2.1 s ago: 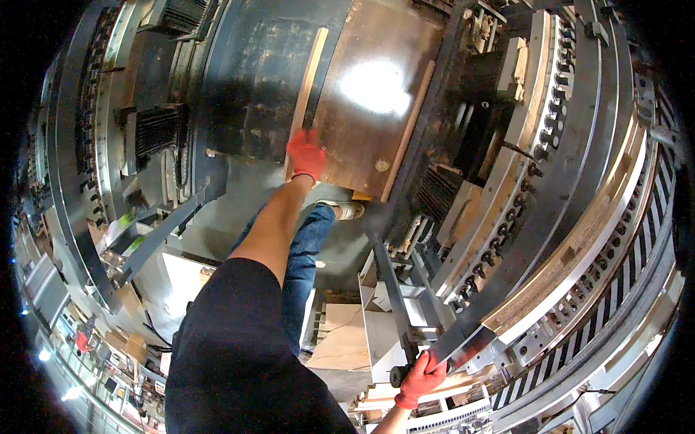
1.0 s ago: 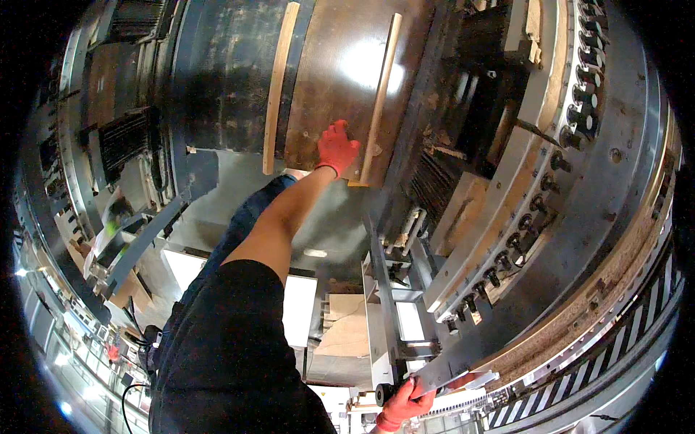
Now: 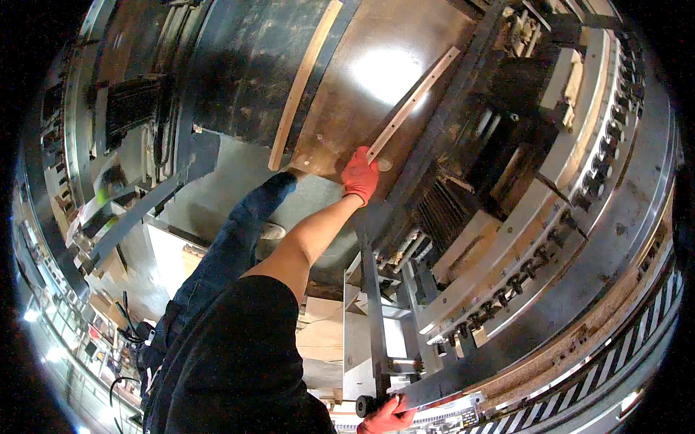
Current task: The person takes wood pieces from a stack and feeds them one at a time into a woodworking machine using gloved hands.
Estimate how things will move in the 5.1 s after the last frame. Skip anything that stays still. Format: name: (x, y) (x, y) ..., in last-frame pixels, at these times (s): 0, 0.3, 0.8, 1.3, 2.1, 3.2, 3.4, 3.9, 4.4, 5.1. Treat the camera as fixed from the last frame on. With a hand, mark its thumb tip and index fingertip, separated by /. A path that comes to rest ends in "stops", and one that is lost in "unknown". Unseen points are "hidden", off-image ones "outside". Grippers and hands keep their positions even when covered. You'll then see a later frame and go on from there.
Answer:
long wooden strip: (408, 109) (360, 81) (323, 70) (324, 59) stops
long wooden strip: hidden hidden hidden hidden (428, 393) (554, 400) (574, 355) (608, 294) hidden hidden
long white wooden jig: (586, 342) (586, 342) (586, 342) (586, 342) (586, 342) (605, 216) (603, 224) (604, 224) (615, 283) (639, 272)
left hand: (375, 160)/(366, 151) (346, 149)/(332, 139) (308, 141)/(282, 123) (323, 172)/(321, 136) (345, 362)/(365, 354) (582, 249)/(623, 211) (590, 271)/(620, 215) (567, 268)/(608, 222) (559, 309)/(609, 258) (613, 271)/(627, 236)
right hand: (391, 396)/(399, 393) (395, 396)/(400, 395) (400, 389)/(406, 389) (391, 382)/(395, 389) (371, 377)/(385, 383) (421, 411)/(447, 407) (475, 375)/(492, 359) (532, 320)/(537, 306) (523, 329)/(538, 309) (593, 265)/(614, 237)

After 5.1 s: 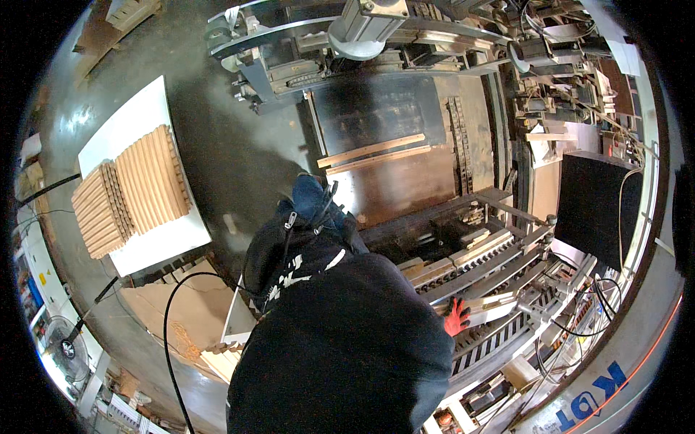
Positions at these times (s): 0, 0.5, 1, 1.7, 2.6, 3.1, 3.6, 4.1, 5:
long white wooden jig: (478, 314) (464, 305) (459, 299) (445, 316) (446, 315) (451, 318) (446, 315) (441, 304) (452, 290)
left hand: (458, 330)/(469, 317) (446, 331)/(466, 310) (473, 301)/(485, 285) (467, 318)/(482, 305) (477, 312)/(489, 302) (478, 295)/(474, 285) (476, 290)/(469, 295) (478, 284)/(460, 285) (477, 286)/(468, 280)
right hand: (456, 301)/(468, 294) (395, 322)/(406, 329) (412, 328)/(406, 319) (393, 348)/(391, 346) (400, 352)/(392, 353) (406, 345)/(403, 350) (387, 351)/(389, 356) (364, 335)/(365, 334) (374, 321)/(368, 317)

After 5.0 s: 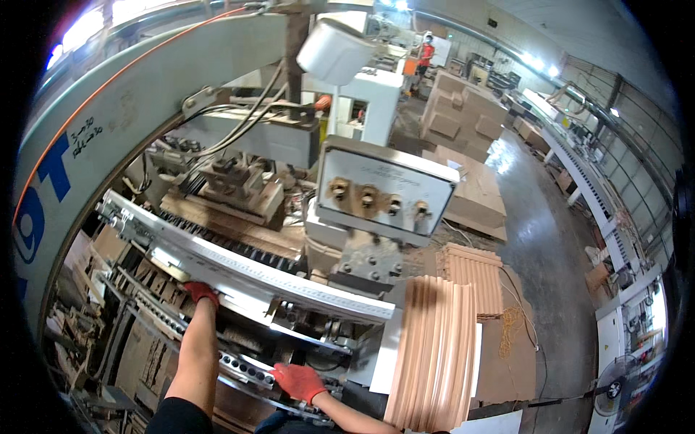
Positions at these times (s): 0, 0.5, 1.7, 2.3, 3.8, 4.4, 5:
long wooden strip: hidden hidden hidden hidden (183, 303) (217, 340) (169, 357)
long white wooden jig: (212, 282) (205, 282) (237, 271) (221, 275) (187, 309) (193, 310) (183, 321)
left hand: (184, 275)/(194, 276) (209, 299)/(195, 288) (199, 280)/(209, 286) (215, 315)/(223, 313) (214, 343)/(189, 333) (221, 347)/(193, 335) (224, 386)/(220, 373)
right hand: (274, 374)/(281, 373) (271, 374)/(279, 374) (285, 367)/(291, 366) (296, 317)/(300, 320) (219, 346)/(226, 335) (264, 377)/(251, 370) (257, 397)/(258, 398)

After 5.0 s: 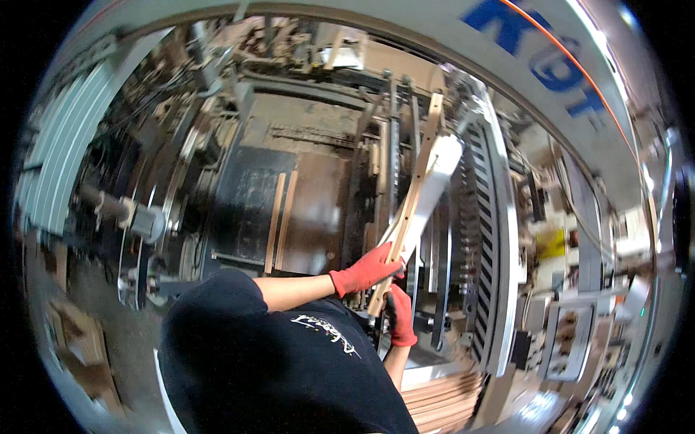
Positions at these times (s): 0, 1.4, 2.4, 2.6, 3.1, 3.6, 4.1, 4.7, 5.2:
long wooden strip: (410, 204) (240, 204) (366, 273) stops
long wooden strip: hidden hidden hidden hidden (432, 381) (450, 411) (432, 395) (421, 271) (440, 219)
long white wooden jig: (426, 199) (423, 201) (423, 201) (423, 201) (423, 201) (440, 215) (442, 225) (434, 210) (422, 197)
left hand: (402, 265)/(405, 255) (265, 242)/(262, 239) (329, 226)/(329, 211) (341, 182)/(342, 168) (416, 221)/(426, 206) (423, 255)/(440, 242) (400, 318)/(414, 320) (426, 200)/(442, 176) (415, 207)/(411, 176)
right hand: (391, 294)/(383, 290) (392, 323)/(419, 307) (378, 314)/(387, 308) (402, 351)/(412, 350) (378, 381)/(392, 384) (401, 380)/(405, 383) (447, 432)/(450, 423) (399, 352)/(410, 349) (411, 261)/(419, 259)

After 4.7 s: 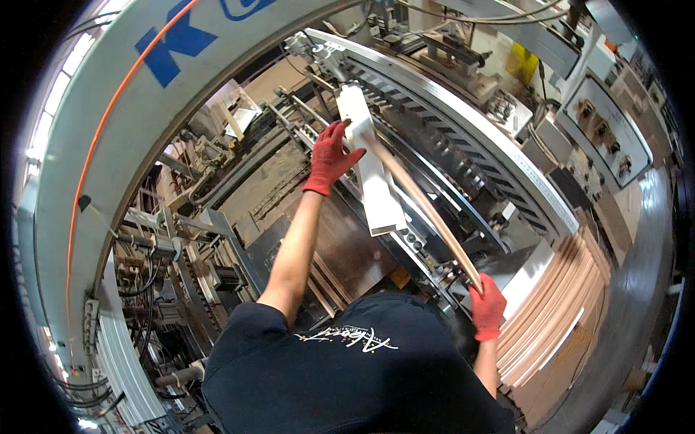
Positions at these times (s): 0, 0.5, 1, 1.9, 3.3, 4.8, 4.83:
long wooden strip: (425, 208) (395, 156) (375, 147) hidden hidden hidden hidden
long white wooden jig: (369, 163) (361, 158) (360, 155) (393, 139) (414, 140) (408, 130) (409, 130)
left hand: (364, 158)/(353, 129) (371, 167)/(344, 151) (375, 169)/(348, 153) (385, 132)/(360, 127) (388, 132)/(382, 138) (374, 116)/(368, 128) (369, 115)/(364, 127)
right hand: (473, 288)/(479, 276) (409, 209)/(416, 200) (391, 192)/(395, 192) (450, 183)/(452, 191) (461, 191)/(465, 186) (457, 195)/(467, 178) (456, 196)/(467, 179)

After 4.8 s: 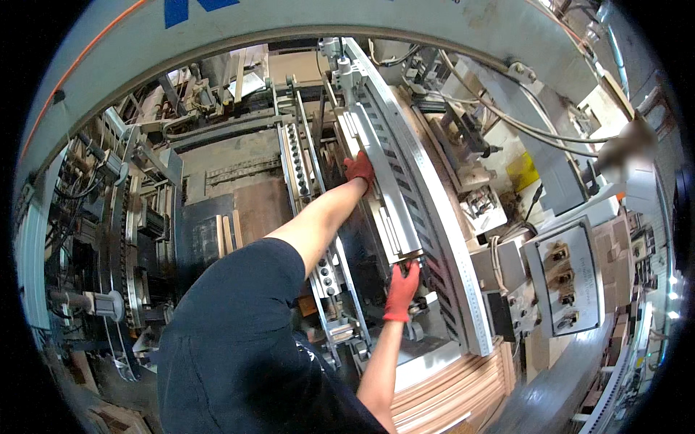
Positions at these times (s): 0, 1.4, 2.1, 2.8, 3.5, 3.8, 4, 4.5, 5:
long wooden strip: hidden hidden hidden hidden hidden (337, 204) (338, 187) (351, 191) (328, 199)
long white wooden jig: (379, 182) (367, 179) (371, 180) (373, 186) (330, 180) (327, 180) (317, 181) (325, 181) (305, 192)
left hand: (353, 148)/(342, 155) (355, 158)/(348, 166) (363, 164)/(356, 173) (326, 205)/(329, 199) (338, 231)/(322, 201) (328, 234)/(316, 202) (317, 238)/(305, 207) (329, 239)/(317, 210) (333, 265)/(322, 236)
right hand: (390, 265)/(408, 254) (348, 297)/(353, 289) (353, 302)/(359, 295) (401, 266)/(398, 274) (328, 265)/(323, 264) (337, 257)/(343, 258) (333, 234)/(345, 229) (339, 240)/(354, 231) (332, 276)/(325, 270)

